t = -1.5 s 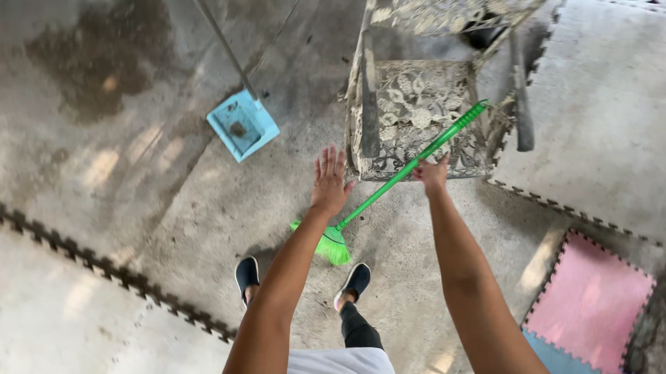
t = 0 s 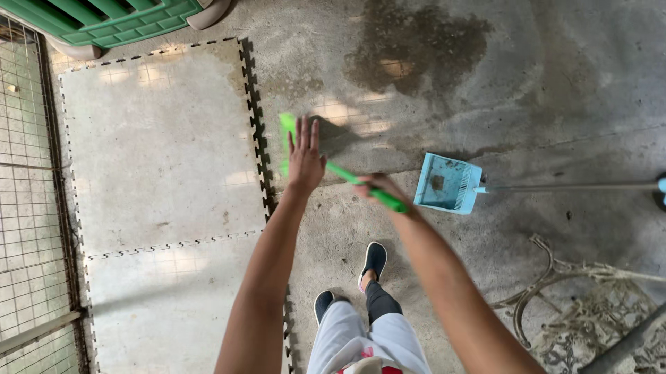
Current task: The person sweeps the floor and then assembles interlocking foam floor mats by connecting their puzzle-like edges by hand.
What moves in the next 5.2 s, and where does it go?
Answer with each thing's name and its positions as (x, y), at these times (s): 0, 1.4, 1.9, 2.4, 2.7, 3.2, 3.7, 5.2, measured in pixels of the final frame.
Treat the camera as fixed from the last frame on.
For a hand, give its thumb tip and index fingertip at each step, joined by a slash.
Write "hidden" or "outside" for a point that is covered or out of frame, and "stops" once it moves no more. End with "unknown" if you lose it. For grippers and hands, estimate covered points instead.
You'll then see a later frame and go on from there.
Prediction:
green broom: (338, 172) (390, 38) (382, 108) (496, 155) (374, 199) (493, 226) (600, 285) outside
left hand: (326, 153)/(315, 118) (340, 30)/outside (374, 71)/(380, 32) (362, 150)/(363, 115) (375, 174)/(381, 138) (433, 205)/(446, 169) (583, 198)/(584, 157) outside
right hand: (358, 174)/(358, 181) (408, 65)/(401, 67) (397, 130)/(396, 135) (459, 190)/(461, 188) (398, 213)/(393, 216) (513, 258)/(509, 259) (642, 302)/(618, 292) outside

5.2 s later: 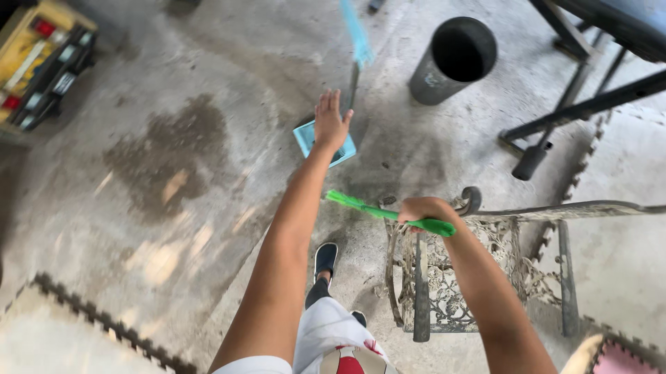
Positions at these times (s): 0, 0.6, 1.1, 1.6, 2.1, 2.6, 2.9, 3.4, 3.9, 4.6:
green broom: (383, 214) (257, 301) (255, 350) outside (347, 351) outside outside outside outside outside
left hand: (351, 111)/(336, 88) (199, 326)/(162, 322) outside outside outside outside outside outside outside outside
right hand: (402, 224)/(405, 227) (299, 308)/(300, 308) (280, 354)/(286, 354) outside outside outside outside outside outside outside

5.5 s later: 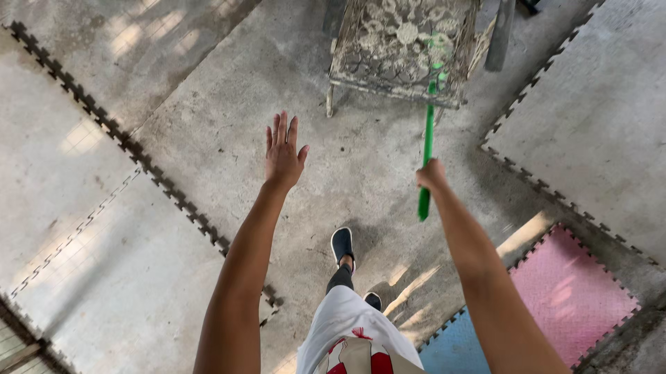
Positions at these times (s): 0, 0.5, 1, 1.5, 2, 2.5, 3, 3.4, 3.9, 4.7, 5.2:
green broom: (430, 130) (378, 127) (318, 66) (307, 64) outside outside outside outside (318, 115) (391, 79) (405, 94)
ornate metal armchair: (407, 36) (407, 36) (407, 36) (403, 37) outside outside outside stops
left hand: (307, 147)/(294, 117) (377, 144)/(374, 101) (338, 33)/(333, 22) (332, 20)/(328, 17) outside outside outside outside outside (304, 22)/outside (331, 14)/outside
right hand: (420, 173)/(426, 169) (417, 104)/(404, 109) (484, 36)/(509, 30) (484, 26)/(495, 29) outside outside outside outside (334, 81)/(336, 86) (401, 64)/(406, 70) (430, 66)/(430, 73)

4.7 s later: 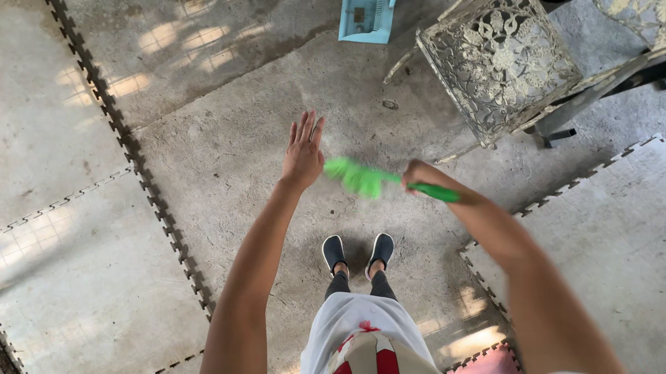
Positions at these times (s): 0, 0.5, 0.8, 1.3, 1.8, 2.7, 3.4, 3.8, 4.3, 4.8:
green broom: (393, 179) (405, 205) (419, 148) (470, 148) (526, 164) (527, 156) stops
large gray interlocking foam mat: (598, 260) (598, 260) (598, 260) (598, 260) (598, 260) (598, 260) (553, 297) (542, 292) (622, 288) outside
left hand: (317, 150)/(321, 117) (344, 153)/(348, 119) (349, 160)/(353, 128) (463, 158)/(469, 128) (514, 151)/(524, 131) (566, 176)/(590, 165) (482, 247)/(479, 226) (483, 236)/(466, 222) (566, 265)/(562, 254) (599, 337)/(604, 313)
right hand: (402, 186)/(406, 190) (425, 208)/(424, 212) (418, 172)/(424, 165) (490, 128)/(481, 135) (538, 137)/(537, 147) (545, 196)/(572, 197) (497, 310)/(495, 327) (501, 317)/(487, 316) (542, 328)/(526, 329) (653, 345)/outside

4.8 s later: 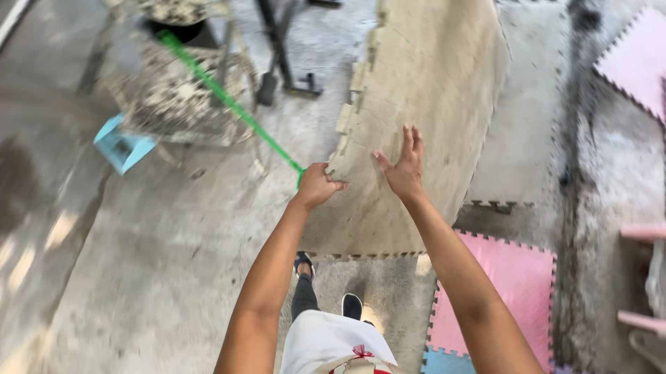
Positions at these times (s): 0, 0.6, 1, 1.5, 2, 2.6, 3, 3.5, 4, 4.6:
large gray interlocking foam mat: (416, 119) (279, 275) outside outside outside outside outside (19, 266) (52, 260) (21, 284)
left hand: (345, 187)/(337, 169) (180, 373)/(163, 343) outside outside outside outside outside (51, 342)/(33, 355) (66, 363)/outside outside
right hand: (379, 156)/(406, 128) (220, 336)/(183, 299) outside outside outside outside outside (48, 230)/(52, 215) (95, 281)/(84, 261) (79, 295)/(62, 281)

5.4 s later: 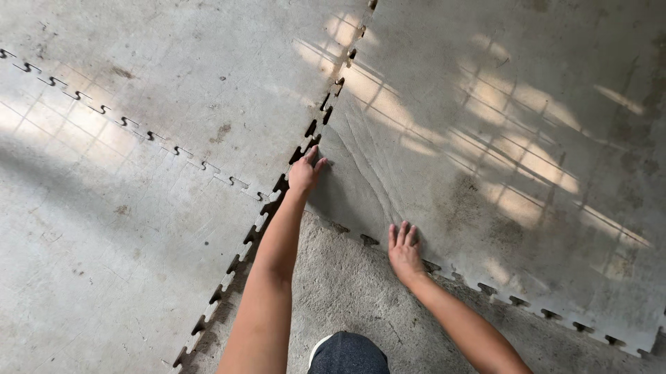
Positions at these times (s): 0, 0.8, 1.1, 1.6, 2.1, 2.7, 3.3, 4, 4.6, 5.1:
large gray interlocking foam mat: (499, 135) (501, 152) (501, 156) (500, 159) (497, 161) (500, 165) (469, 163) (496, 154) (496, 154) (496, 148)
left hand: (327, 160)/(315, 145) (319, 157)/(309, 142) (336, 159)/(309, 135) (330, 155)/(304, 149) (333, 150)/(308, 123) (392, 158)/(375, 122) (481, 242)/(480, 206) (450, 190)/(452, 158) (323, 128)/(325, 118) (319, 131)/(322, 130)
right hand: (409, 249)/(393, 222) (407, 234)/(411, 216) (499, 249)/(539, 243) (487, 254)/(536, 255) (476, 258)/(526, 259) (538, 256)/(562, 259) (594, 320)/(643, 337) (563, 245)/(599, 234) (399, 182)/(417, 161) (387, 183)/(408, 165)

